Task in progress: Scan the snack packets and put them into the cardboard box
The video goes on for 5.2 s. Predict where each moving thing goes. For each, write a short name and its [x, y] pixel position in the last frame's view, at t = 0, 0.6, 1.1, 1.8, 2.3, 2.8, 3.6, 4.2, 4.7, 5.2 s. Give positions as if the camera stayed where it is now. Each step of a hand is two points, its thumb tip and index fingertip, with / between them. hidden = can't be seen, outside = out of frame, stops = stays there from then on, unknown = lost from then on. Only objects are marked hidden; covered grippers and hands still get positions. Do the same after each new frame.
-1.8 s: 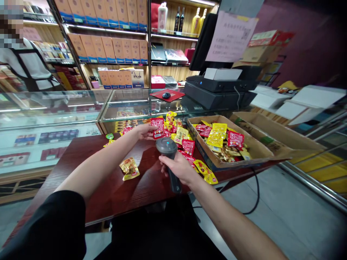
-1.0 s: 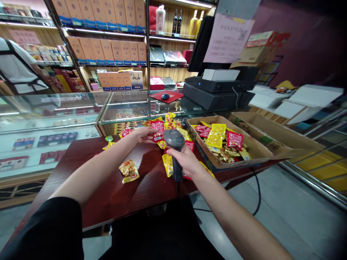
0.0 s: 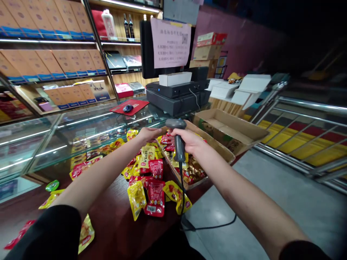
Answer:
gray handheld barcode scanner: [178, 136] [146, 189] [144, 193] [126, 202] [131, 207] [132, 214] [133, 214] [147, 173] [202, 159] [214, 178]
yellow snack packet: [137, 198] [137, 198] [134, 192] [118, 187] [125, 162] [133, 160] [136, 160] [138, 160] [179, 145] [182, 151]
left hand: [162, 130]/[160, 131] [120, 192]/[123, 182] [122, 200]/[122, 192] [116, 177]/[120, 181] [124, 165]/[124, 166] [130, 162]/[129, 164] unknown
right hand: [171, 135]/[170, 133] [138, 195]/[136, 188] [136, 198]/[134, 192] [117, 209]/[116, 196] [119, 219]/[119, 208] [120, 223]/[123, 218] [122, 222]/[125, 218] [139, 175]/[138, 170] [192, 154]/[190, 150] [204, 177]/[199, 170]

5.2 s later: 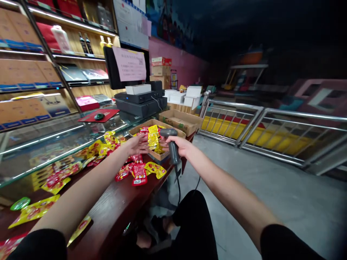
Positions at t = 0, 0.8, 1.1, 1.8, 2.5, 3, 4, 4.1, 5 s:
gray handheld barcode scanner: [171, 142] [153, 176] [149, 170] [134, 183] [135, 189] [135, 188] [174, 124] [173, 125] hidden
red snack packet: [139, 174] [139, 176] [135, 169] [130, 153] [131, 157] [131, 157] [163, 134] stops
left hand: [145, 135]/[148, 139] [140, 178]/[131, 173] [134, 167]/[132, 167] [130, 155]/[125, 155] [129, 158]/[124, 159] [129, 160]/[125, 160] [159, 126]/[157, 127] [157, 126]/[155, 128] [114, 166]/[113, 164]
right hand: [166, 143]/[163, 140] [145, 179]/[144, 176] [142, 173]/[141, 169] [124, 190]/[125, 188] [126, 193]/[128, 194] [127, 193]/[128, 192] [169, 126]/[169, 125] [168, 127]/[168, 125] unknown

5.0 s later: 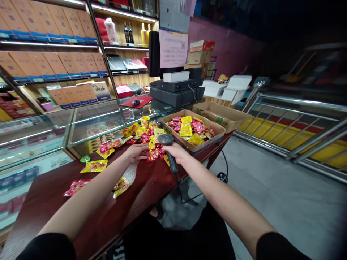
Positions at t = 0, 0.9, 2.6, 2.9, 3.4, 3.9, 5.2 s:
gray handheld barcode scanner: hidden [167, 151] [182, 174] [184, 169] [201, 123] hidden [171, 158]
red snack packet: [154, 154] [154, 146] hidden [172, 145] [180, 123] [178, 123] [175, 124]

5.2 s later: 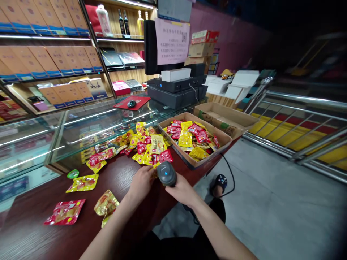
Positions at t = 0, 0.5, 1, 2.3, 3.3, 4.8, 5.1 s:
gray handheld barcode scanner: [168, 178] [171, 173] [173, 177] [180, 195] [177, 196] [191, 137] [166, 158]
yellow snack packet with red print: hidden [154, 177] [152, 177] [166, 153] [167, 153] [191, 139] [191, 139]
yellow snack packet with red print: hidden [138, 172] [145, 173] stops
left hand: [155, 177]/[159, 172] [150, 176]/[151, 174] [158, 180]/[158, 173] [169, 155]/[164, 152] [171, 155]/[166, 153] [179, 129]/[177, 129] [153, 152]/[152, 149]
right hand: [169, 186]/[163, 176] [164, 177]/[162, 171] [166, 182]/[162, 173] [170, 200]/[171, 200] [169, 201]/[171, 201] [185, 139]/[183, 137] [160, 163]/[157, 156]

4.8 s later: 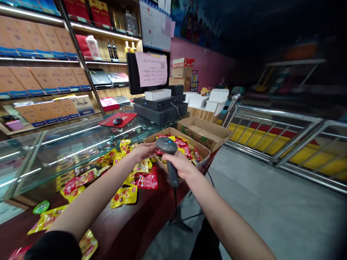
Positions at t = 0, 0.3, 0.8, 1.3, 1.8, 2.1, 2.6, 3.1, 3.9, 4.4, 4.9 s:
gray handheld barcode scanner: [169, 155] [145, 179] [138, 193] [137, 187] [153, 177] [157, 173] [154, 190] [152, 190] [152, 190] [169, 152] [188, 133]
yellow snack packet with red print: [124, 196] [124, 196] [126, 194] [123, 188] [139, 179] [144, 174] [145, 157] [144, 158] [144, 157] [153, 150] [175, 140]
left hand: [160, 146]/[159, 146] [134, 173]/[134, 169] [124, 195]/[123, 197] [118, 184]/[126, 182] [139, 180]/[138, 179] [145, 172]/[146, 169] [145, 156]/[144, 154] [145, 158]/[143, 156] [144, 158]/[142, 155] [153, 148]/[150, 147] [177, 132]/[172, 132]
right hand: [163, 158]/[161, 155] [139, 184]/[136, 177] [131, 197]/[132, 192] [132, 198]/[129, 190] [146, 182]/[144, 177] [152, 179]/[149, 171] [146, 195]/[147, 194] [143, 195]/[146, 193] [143, 193]/[145, 189] [163, 152]/[162, 149] [183, 132]/[183, 131]

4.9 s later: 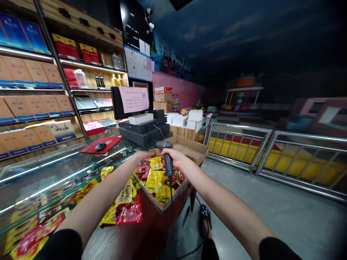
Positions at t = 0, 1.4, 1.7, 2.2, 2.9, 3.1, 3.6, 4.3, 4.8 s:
gray handheld barcode scanner: [166, 155] [128, 201] [133, 198] [135, 200] [130, 208] [131, 211] [134, 212] [134, 211] [153, 174]
pale gold snack packet: [125, 193] [110, 202] [112, 204] [113, 201] [117, 185] [118, 187] [120, 187] [121, 188] [134, 170]
left hand: [157, 154]/[153, 154] [122, 205]/[122, 198] [111, 210]/[112, 206] [107, 207]/[107, 202] [112, 191]/[111, 187] [114, 192]/[113, 188] [115, 192]/[115, 188] [116, 192]/[115, 188] [132, 172]/[131, 168]
right hand: [162, 155]/[162, 154] [122, 204]/[120, 198] [127, 201]/[126, 193] [128, 202]/[128, 193] [119, 215]/[122, 213] [120, 218]/[122, 217] [123, 217]/[125, 217] [123, 217]/[125, 217] [147, 175]/[145, 172]

